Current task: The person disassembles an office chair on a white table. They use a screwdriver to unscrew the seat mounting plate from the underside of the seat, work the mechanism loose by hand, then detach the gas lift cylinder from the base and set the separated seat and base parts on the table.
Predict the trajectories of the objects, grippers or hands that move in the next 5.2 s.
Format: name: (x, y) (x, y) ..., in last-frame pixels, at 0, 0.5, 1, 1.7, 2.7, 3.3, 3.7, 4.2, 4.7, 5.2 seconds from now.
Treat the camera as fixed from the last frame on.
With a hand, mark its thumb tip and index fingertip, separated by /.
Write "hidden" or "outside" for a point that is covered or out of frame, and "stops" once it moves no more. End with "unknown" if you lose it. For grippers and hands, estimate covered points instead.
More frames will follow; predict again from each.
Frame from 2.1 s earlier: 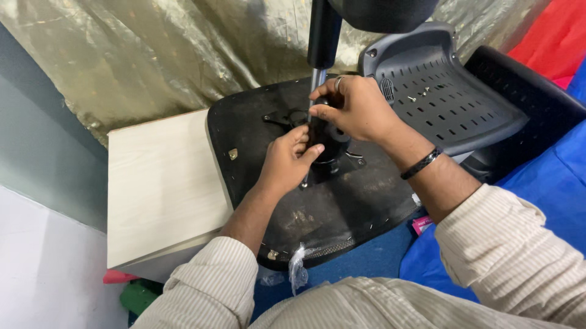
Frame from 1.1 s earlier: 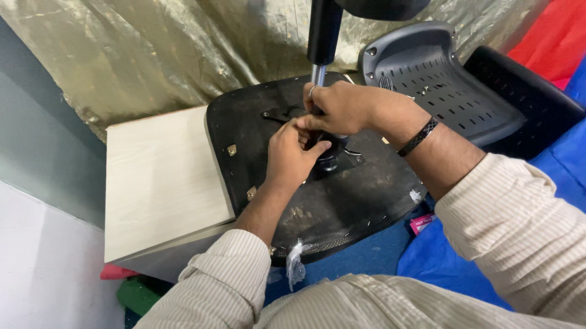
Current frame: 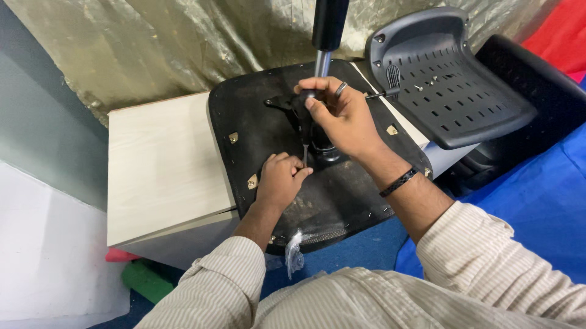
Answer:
black-handled screwdriver: (306, 123) (318, 124) (321, 125) (317, 125) (313, 123) (311, 124) (312, 127) (312, 128) (314, 122) (322, 132)
left hand: (310, 172)/(301, 172) (295, 153)/(298, 148) (289, 161)/(297, 159) (309, 169)/(303, 169) (308, 169)/(299, 169) (309, 170)/(300, 170) (311, 169)/(301, 171) (311, 166)/(308, 163) (313, 166)/(314, 153) (313, 167)/(311, 158)
right hand: (305, 103)/(303, 86) (322, 94)/(320, 82) (328, 95)/(322, 85) (320, 99)/(318, 90) (325, 100)/(310, 90) (316, 101)/(309, 82) (310, 103)/(306, 90) (309, 108)/(308, 90) (316, 103)/(314, 83) (311, 106)/(313, 93)

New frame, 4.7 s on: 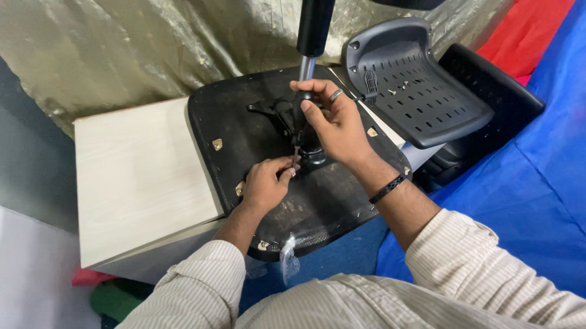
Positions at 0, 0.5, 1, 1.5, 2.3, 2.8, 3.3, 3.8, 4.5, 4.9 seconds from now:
black-handled screwdriver: (299, 126) (307, 135) (303, 132) (298, 140) (306, 132) (309, 127) (303, 124) (313, 123) (313, 116) (315, 123)
left hand: (298, 169)/(299, 156) (298, 170)/(296, 161) (297, 175)/(298, 163) (298, 175)/(294, 167) (298, 169)/(298, 160) (314, 164)/(300, 131) (310, 144)/(308, 135) (310, 143)/(306, 125) (312, 141)/(307, 130) (312, 149)/(316, 136)
right hand: (301, 107)/(299, 88) (297, 110)/(298, 97) (308, 110)/(309, 95) (298, 124)/(298, 103) (308, 114)/(309, 92) (319, 107)/(312, 92) (306, 111)/(306, 88) (313, 107)/(315, 86) (302, 112)/(309, 83) (314, 122)/(316, 97)

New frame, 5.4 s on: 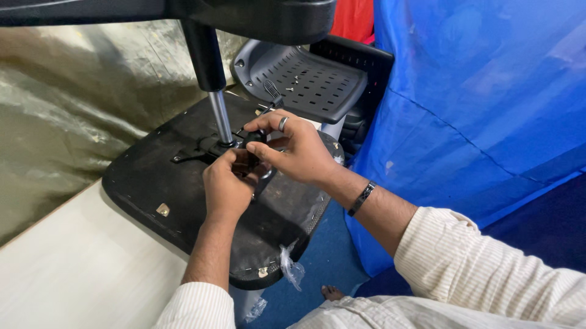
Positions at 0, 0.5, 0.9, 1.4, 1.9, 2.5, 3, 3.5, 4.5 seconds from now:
black-handled screwdriver: (253, 154) (246, 155) (243, 153) (252, 146) (246, 145) (242, 144) (238, 140) (234, 150) (240, 149)
left hand: (266, 166)/(257, 160) (260, 175)/(244, 168) (263, 170)/(251, 163) (261, 169)/(250, 152) (257, 161)/(251, 151) (252, 157)/(239, 152) (253, 156)/(239, 154) (251, 158)/(234, 151) (255, 166)/(235, 145)
right hand: (254, 149)/(250, 131) (255, 148)/(240, 127) (246, 148)/(237, 129) (259, 129)/(248, 117) (242, 131)/(239, 118) (237, 127)/(233, 117) (237, 125)/(224, 115) (229, 144)/(221, 120) (241, 137)/(236, 119)

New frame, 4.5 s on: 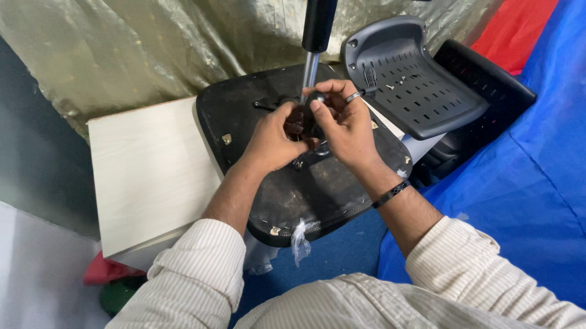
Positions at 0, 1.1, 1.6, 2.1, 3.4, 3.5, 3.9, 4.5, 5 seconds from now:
black-handled screwdriver: (309, 119) (298, 113) (270, 123) (276, 148) (254, 155) (256, 153) (252, 156) (272, 159) (269, 175)
left hand: (315, 141)/(307, 113) (302, 130)/(294, 122) (278, 136)/(270, 133) (279, 160)/(270, 163) (268, 153)/(262, 165) (268, 152)/(261, 167) (269, 162)/(261, 176) (289, 166)/(282, 176) (276, 164)/(280, 169)
right hand: (315, 107)/(319, 89) (308, 92)/(297, 76) (299, 168)/(309, 167) (303, 158)/(315, 157) (297, 164)/(304, 161) (302, 164)/(305, 162) (309, 169)/(300, 162) (306, 173)/(299, 166) (304, 171)/(302, 168)

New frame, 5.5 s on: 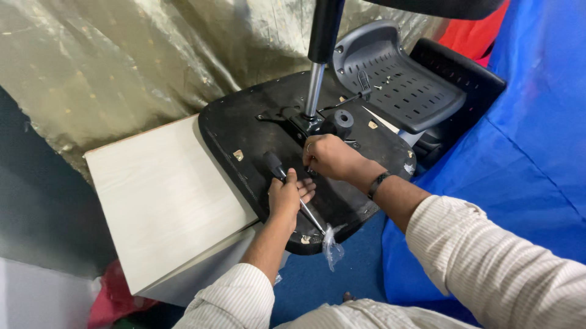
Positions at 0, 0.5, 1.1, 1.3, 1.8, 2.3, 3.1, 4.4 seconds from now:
black-handled screwdriver: (284, 179) (306, 154) (372, 139) (399, 132) (420, 106) (414, 81) (405, 65) (296, 61)
wheeled chair base with gas lift and mounting plate: (325, 33) (325, 33) (325, 33) (325, 33) (325, 33) (325, 33) (325, 33) (321, 16)
small silver screw: (309, 170) (357, 159) (417, 144) (440, 135) (448, 106) (438, 71) (403, 74) (418, 60)
left hand: (294, 170)/(297, 175) (331, 159)/(320, 159) (399, 139)/(386, 145) (422, 131)/(419, 140) (440, 108)/(435, 106) (435, 85)/(425, 89) (420, 70)/(416, 77) (317, 36)/(295, 59)
right hand: (313, 162)/(309, 163) (341, 170)/(342, 162) (411, 151)/(411, 146) (424, 140)/(428, 137) (434, 116)/(434, 111) (430, 76)/(428, 77) (398, 75)/(396, 76) (357, 139)/(339, 101)

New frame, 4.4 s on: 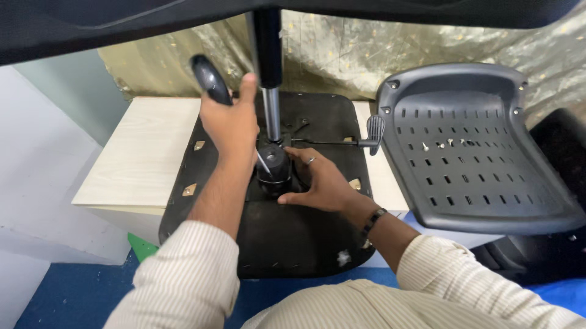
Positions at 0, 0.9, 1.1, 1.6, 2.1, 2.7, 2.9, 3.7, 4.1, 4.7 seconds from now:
black-handled screwdriver: (220, 93) hidden hidden hidden hidden hidden hidden hidden (25, 105) (143, 126)
wheeled chair base with gas lift and mounting plate: (267, 53) (282, 49) (259, 49) (91, 16) outside outside outside outside outside outside
left hand: (250, 74)/(234, 89) (306, 67)/(266, 28) (285, 69)/(240, 26) (154, 49)/(90, 3) (33, 53)/(24, 46) (45, 40)/outside (52, 45)/(11, 45) (74, 48)/(46, 42) (88, 102)/(31, 86) (152, 142)/(150, 121)
right hand: (282, 199)/(289, 149) (275, 191)/(285, 160) (258, 198)/(268, 166) (157, 196)/(169, 160) (109, 189)/(99, 157) (146, 163)/(128, 139) (135, 158)/(134, 134) (153, 141)/(176, 113) (169, 176)/(178, 147) (185, 144)/(193, 139)

